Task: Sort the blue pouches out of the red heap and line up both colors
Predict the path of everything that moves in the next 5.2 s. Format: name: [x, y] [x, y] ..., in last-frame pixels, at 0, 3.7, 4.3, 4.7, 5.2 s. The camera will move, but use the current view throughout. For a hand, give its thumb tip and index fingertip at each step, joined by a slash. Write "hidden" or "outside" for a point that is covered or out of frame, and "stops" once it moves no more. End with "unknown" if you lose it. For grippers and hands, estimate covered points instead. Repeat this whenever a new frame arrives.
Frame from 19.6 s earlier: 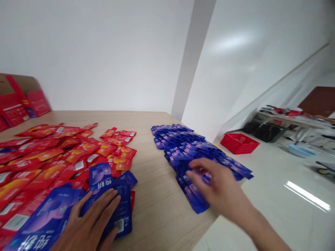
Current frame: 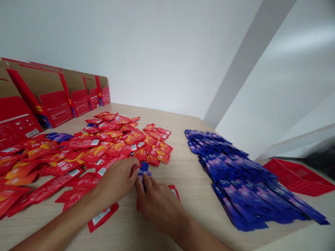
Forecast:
blue pouch: hidden hidden [103, 121] [102, 112] [151, 170]
left hand: [136, 168]/[137, 172] [100, 131]/[104, 126] [103, 124]/[102, 120] [94, 109]/[98, 110] [119, 152]/[122, 146]

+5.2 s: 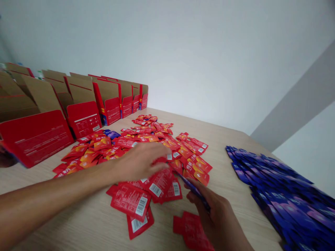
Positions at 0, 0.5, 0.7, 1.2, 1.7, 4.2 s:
blue pouch: [194, 190] [208, 198] [206, 198] [205, 199] [206, 201] [206, 195]
bunch of blue pouches: [111, 135] [111, 135] [111, 135] [111, 135] [110, 136] [117, 139]
right hand: [191, 192]/[184, 181] [205, 202]/[200, 195] [203, 202]/[199, 195] [201, 205]/[198, 196] [201, 204]/[198, 196] [207, 206]/[209, 187]

